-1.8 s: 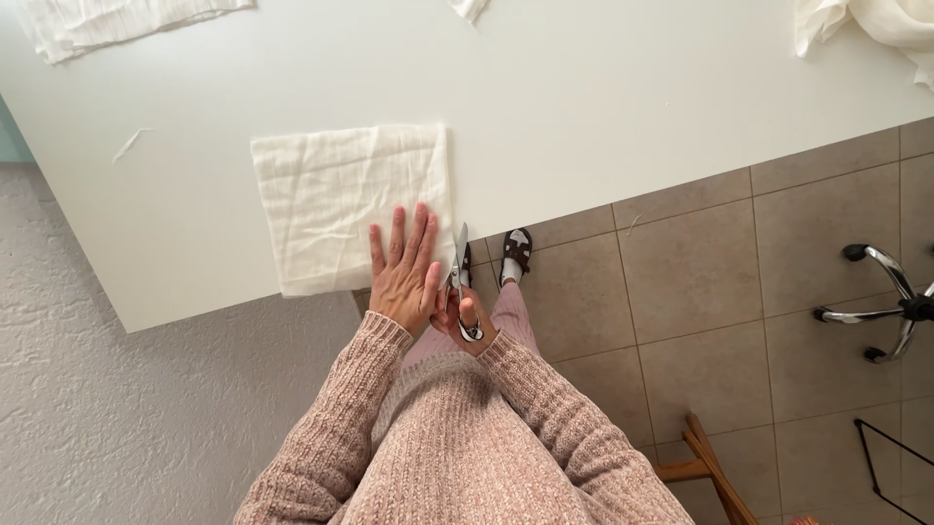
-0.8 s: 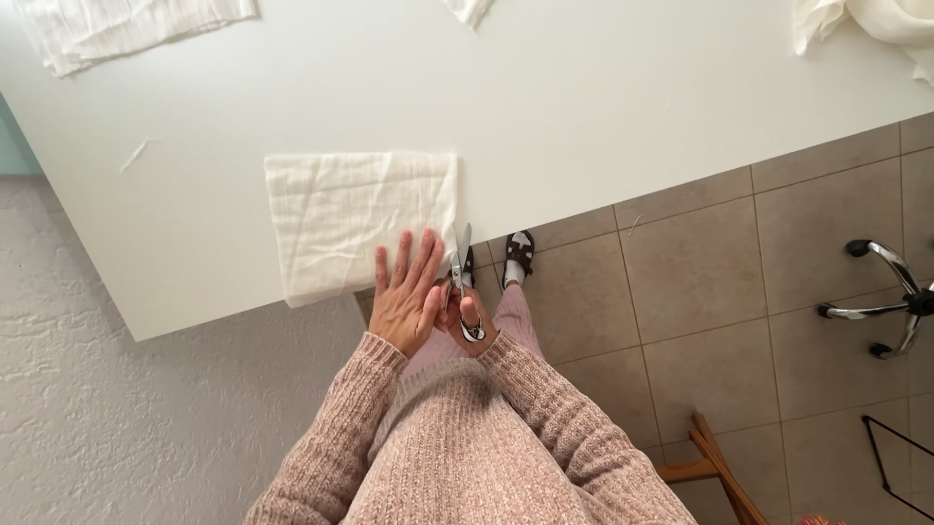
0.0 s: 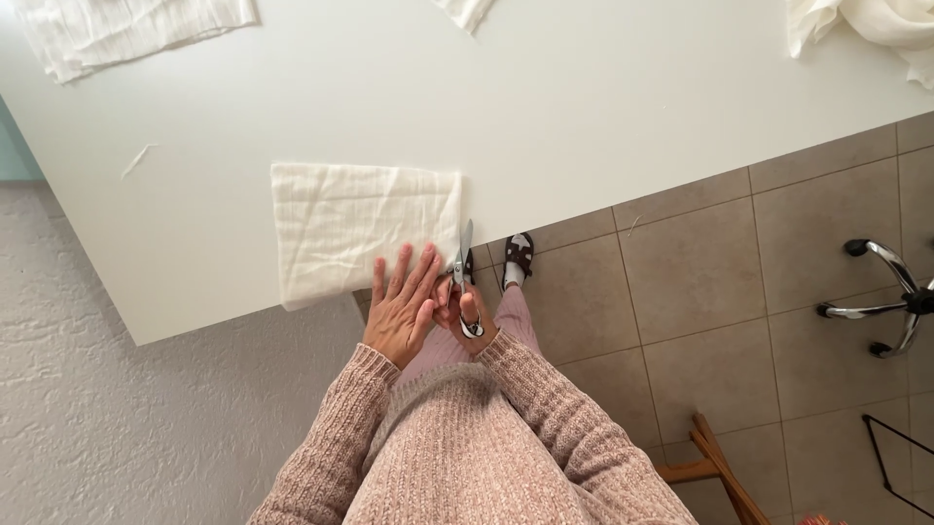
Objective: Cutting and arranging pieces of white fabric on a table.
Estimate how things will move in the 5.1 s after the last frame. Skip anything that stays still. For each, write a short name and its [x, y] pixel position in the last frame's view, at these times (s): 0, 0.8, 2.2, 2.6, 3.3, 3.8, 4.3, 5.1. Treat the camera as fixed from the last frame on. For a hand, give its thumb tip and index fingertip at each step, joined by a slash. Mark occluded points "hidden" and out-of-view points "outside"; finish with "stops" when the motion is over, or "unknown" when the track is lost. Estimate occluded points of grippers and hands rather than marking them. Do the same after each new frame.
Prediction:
metal scissors: [463, 277] [465, 271] [472, 253] [583, 169] [594, 116] stops
folded white fabric piece: [365, 233] [370, 239] [369, 241] [369, 201] [414, 181] [413, 186] outside outside
left hand: [435, 301]/[440, 257] [434, 239]/[454, 208] [431, 255]/[454, 226] [436, 167]/[427, 123] [313, 163]/[293, 158] [327, 237]/[337, 236] outside outside
right hand: [470, 293]/[441, 301] [472, 289]/[446, 297] [473, 273]/[460, 283] [557, 206]/[585, 149] [446, 191]/[470, 163] [411, 171]/[414, 156] outside outside

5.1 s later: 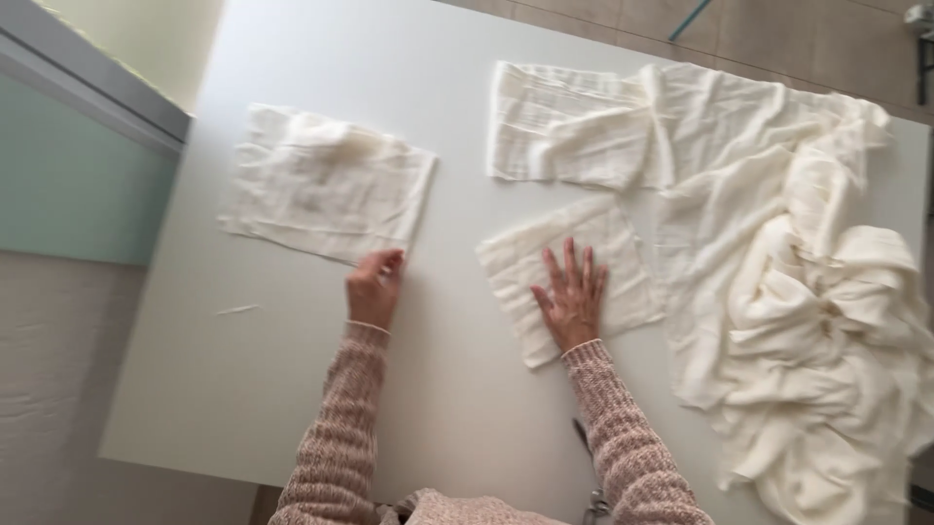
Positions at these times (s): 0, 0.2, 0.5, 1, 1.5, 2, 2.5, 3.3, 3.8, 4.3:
long white fabric strip: [330, 184] [330, 184] [330, 184] [323, 183] [307, 171] [369, 200] [375, 304] [355, 411] [356, 422] [440, 430]
left hand: [399, 262]/[402, 252] [249, 223]/[240, 216] [265, 212]/[242, 207] [270, 207]/[255, 209] [333, 192]/[329, 181] [354, 280]/[428, 267] [232, 278]/[231, 252] [227, 386]/[229, 403] [204, 391]/[213, 380] [459, 451]/[465, 406]
right hand: [531, 282]/[545, 246] [526, 276]/[539, 242] [433, 266]/[445, 232] [345, 262]/[350, 232] [390, 245]/[388, 223] [475, 243]/[474, 219] [511, 399]/[513, 371] [491, 433]/[496, 428] [542, 432]/[550, 422] [536, 466]/[488, 439]

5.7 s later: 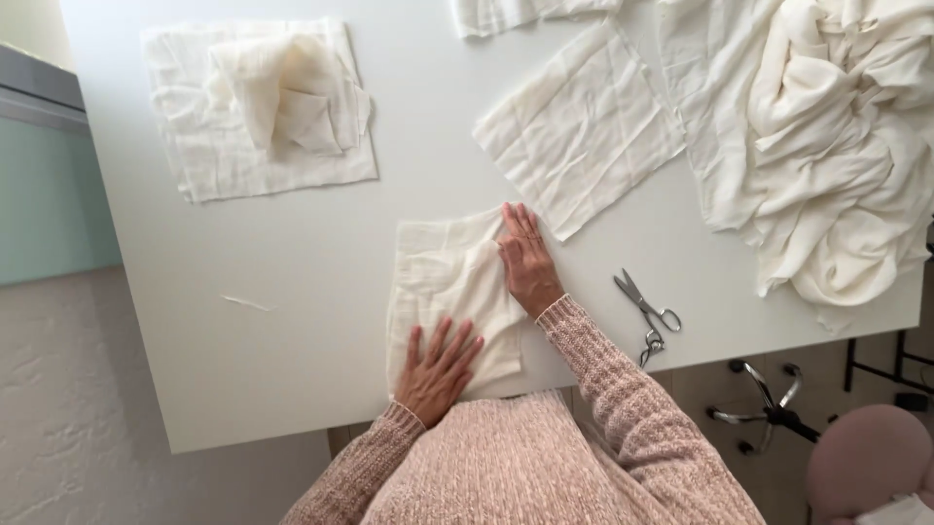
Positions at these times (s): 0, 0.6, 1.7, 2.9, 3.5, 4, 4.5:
long white fabric strip: [457, 303] [460, 313] [448, 281] [444, 286] [422, 281] [420, 285] [434, 298]
left hand: [470, 371]/[483, 338] [447, 286]/[426, 235] [387, 228]/[382, 226] [473, 248]/[494, 227] [440, 251]/[431, 209] [432, 254]/[412, 213] [368, 291]/[348, 255]
right hand: [497, 245]/[501, 236] [490, 268]/[497, 262] [510, 231]/[511, 230] [504, 226]/[513, 223] [490, 300]/[506, 271] [501, 296]/[509, 271] [469, 302]/[478, 254]

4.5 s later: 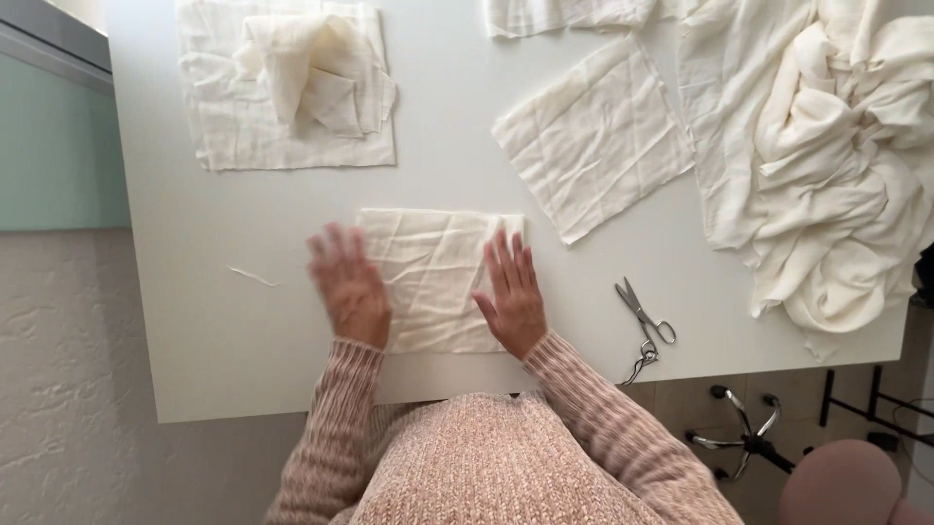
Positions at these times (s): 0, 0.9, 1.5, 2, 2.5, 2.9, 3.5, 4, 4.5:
metal scissors: [644, 316] [644, 316] [658, 340] [650, 337] [535, 472] [520, 465] [519, 453] stops
long white fabric strip: [438, 280] [432, 294] [451, 321] [455, 339] [457, 379] [455, 376] [458, 381] [454, 382] [460, 393]
left hand: [373, 269]/[358, 230] [398, 277]/[384, 239] [308, 326]/[274, 290] [457, 354]/[453, 322] [513, 394]/[513, 359] [524, 388]/[522, 354] [518, 391]/[518, 358] [515, 392]/[513, 358] [518, 408]/[517, 375]
right hand: [471, 289]/[485, 243] [450, 289]/[477, 238] [637, 352]/[668, 334] [648, 348]/[655, 339] [530, 504]/[522, 458] [523, 488]/[501, 469] [527, 469]/[498, 461] [528, 472]/[494, 468] [525, 472]/[499, 469]

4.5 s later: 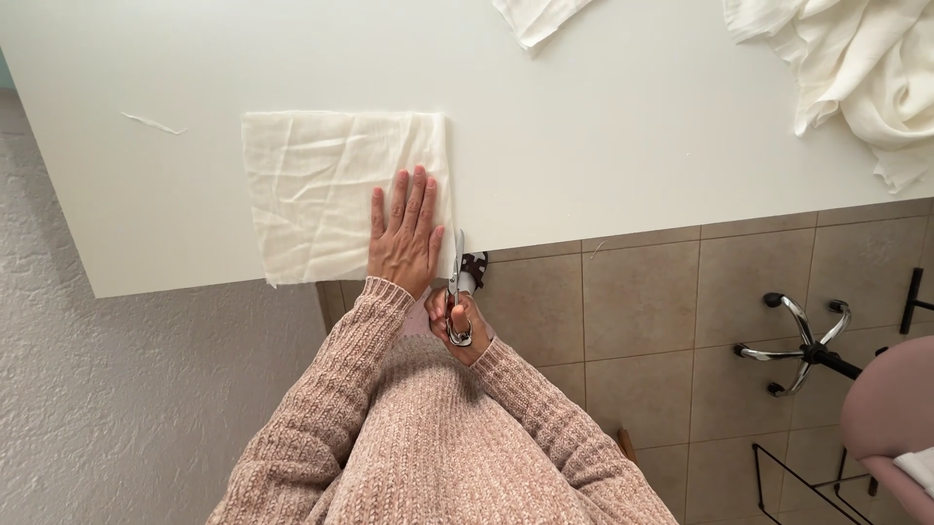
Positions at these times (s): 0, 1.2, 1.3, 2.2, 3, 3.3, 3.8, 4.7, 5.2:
metal scissors: [455, 289] [460, 288] [460, 291] [461, 289] [455, 283] [461, 270] [462, 266] [460, 264] [464, 256]
long white fabric strip: [347, 195] [359, 214] [359, 216] [361, 223] stops
left hand: [441, 224]/[434, 179] [447, 255]/[443, 209] [446, 257]/[442, 210] [451, 279]/[444, 233] [448, 283]/[443, 235] [448, 283]/[443, 236] [446, 281]/[444, 236] [439, 238]/[454, 203] [436, 244]/[456, 210]
right hand: [463, 306]/[440, 312] [469, 311]/[440, 313] [468, 309]/[445, 317] [465, 306]/[447, 313] [460, 296]/[434, 307] [459, 287]/[441, 294] [455, 283]/[444, 293] [457, 284]/[437, 291] [462, 275]/[444, 286]

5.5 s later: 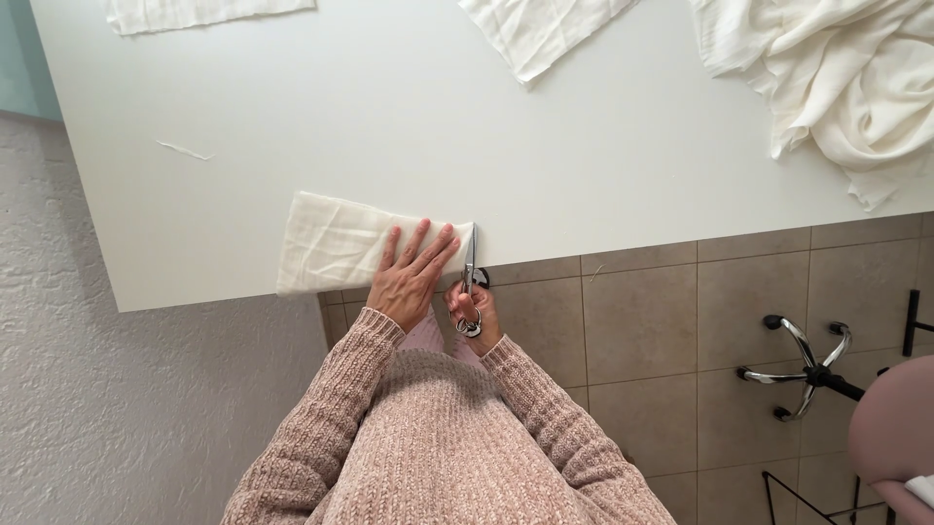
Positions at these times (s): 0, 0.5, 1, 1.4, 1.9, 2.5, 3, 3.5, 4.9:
metal scissors: [470, 276] [513, 261] [616, 166] [603, 139] [603, 139] [603, 139] [603, 139] [603, 139] hidden
long white fabric strip: [372, 246] [366, 238] [366, 141] [364, 132] [364, 140] [478, 21] outside outside outside
left hand: [439, 269]/[459, 239] [438, 241]/[452, 207] [425, 73]/[392, 17] [312, 113]/[296, 60] [305, 109]/[276, 87] [402, 46]/[387, 2] outside outside outside
right hand: [462, 289]/[454, 305] [476, 281]/[482, 283] [612, 199]/[616, 146] [424, 206]/[441, 151] [426, 103]/[456, 77] outside outside outside outside

